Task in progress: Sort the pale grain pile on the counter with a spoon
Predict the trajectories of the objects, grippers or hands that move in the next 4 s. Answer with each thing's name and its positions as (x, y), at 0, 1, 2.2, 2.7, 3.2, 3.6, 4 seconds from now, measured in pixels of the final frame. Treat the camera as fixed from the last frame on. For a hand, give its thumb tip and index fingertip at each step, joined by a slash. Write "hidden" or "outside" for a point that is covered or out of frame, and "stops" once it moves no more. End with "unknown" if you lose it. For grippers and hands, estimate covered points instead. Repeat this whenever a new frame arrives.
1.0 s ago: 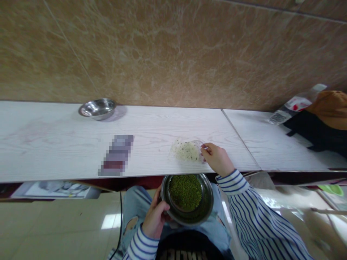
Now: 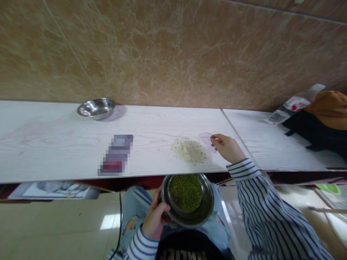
clear plastic spoon: (207, 138) (193, 141) (189, 151) (183, 154) (186, 156) (195, 163) (202, 163)
right hand: (212, 140)/(210, 140) (199, 142)/(196, 143) (196, 152)/(192, 151) (189, 156)/(188, 154) (194, 160)/(192, 158) (206, 167)/(202, 164) (212, 166)/(209, 163)

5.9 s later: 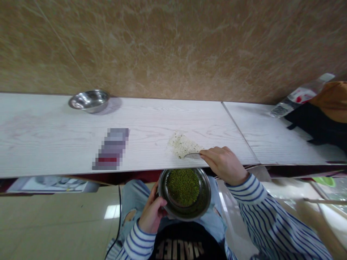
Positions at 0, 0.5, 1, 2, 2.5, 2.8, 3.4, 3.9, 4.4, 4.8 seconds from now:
clear plastic spoon: (192, 155) (197, 152) (196, 161) (199, 154) (187, 159) (189, 154) (185, 155) (190, 151) (187, 153) (190, 151)
right hand: (202, 157)/(199, 154) (206, 155)/(204, 152) (207, 163)/(204, 161) (209, 158)/(205, 154) (197, 162)/(194, 160) (199, 156)/(196, 154) (194, 157)/(191, 155) (199, 154)/(196, 152) (196, 155)/(193, 153) (199, 154)/(196, 152)

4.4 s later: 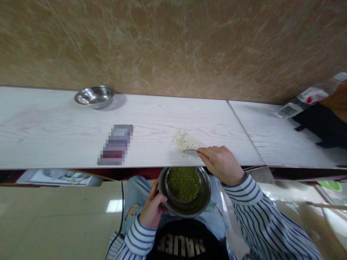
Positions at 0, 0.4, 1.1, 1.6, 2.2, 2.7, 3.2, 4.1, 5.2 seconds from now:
clear plastic spoon: (191, 152) (195, 150) (192, 154) (194, 155) (190, 157) (186, 167) (201, 144) (196, 154) (195, 155)
right hand: (201, 154)/(197, 152) (203, 153)/(201, 151) (201, 156)/(198, 154) (204, 158)/(201, 155) (199, 160)/(196, 158) (196, 168)/(192, 166) (210, 149)/(207, 146) (206, 157)/(203, 155) (206, 158)/(202, 156)

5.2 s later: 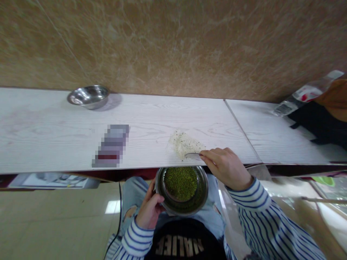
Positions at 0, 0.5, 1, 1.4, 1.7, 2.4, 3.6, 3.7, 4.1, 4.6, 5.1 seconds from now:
clear plastic spoon: (193, 155) (193, 156) (195, 154) (193, 160) (188, 158) (192, 157) (190, 160) (190, 162) (193, 160) (186, 147) (207, 145)
right hand: (203, 157)/(200, 155) (204, 159)/(201, 158) (204, 158)/(201, 156) (204, 163)/(200, 161) (198, 161)/(194, 159) (203, 160)/(199, 157) (200, 162)/(197, 160) (200, 165)/(197, 162) (202, 163)/(199, 160) (195, 148)/(193, 148) (216, 149)/(213, 146)

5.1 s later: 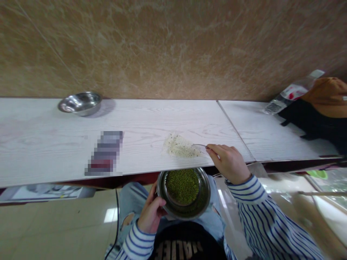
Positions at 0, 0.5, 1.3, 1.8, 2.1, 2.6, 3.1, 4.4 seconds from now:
clear plastic spoon: (200, 147) (204, 148) (205, 154) (203, 160) (203, 161) (204, 161) (203, 161) (200, 159)
right hand: (209, 150)/(206, 148) (212, 152)/(210, 150) (215, 157)/(211, 157) (213, 162)/(209, 161) (214, 164)/(209, 162) (214, 164)/(210, 162) (213, 165)/(209, 163) (210, 162)/(206, 162)

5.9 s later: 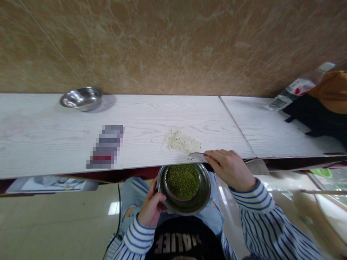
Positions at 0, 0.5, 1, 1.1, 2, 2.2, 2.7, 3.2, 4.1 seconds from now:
clear plastic spoon: (197, 155) (193, 162) (188, 148) (186, 145) (207, 137) (208, 140) (201, 146) (206, 148) (196, 158)
left hand: (165, 196)/(161, 175) (166, 196)/(161, 174) (165, 195)/(160, 175) (164, 195)/(160, 175) (169, 194)/(164, 174) stops
right hand: (207, 157)/(203, 156) (203, 165)/(199, 163) (195, 150)/(193, 149) (194, 146)/(193, 146) (214, 139)/(213, 139) (215, 143)/(213, 143) (209, 150)/(205, 150) (215, 151)/(212, 152) (206, 162)/(201, 160)

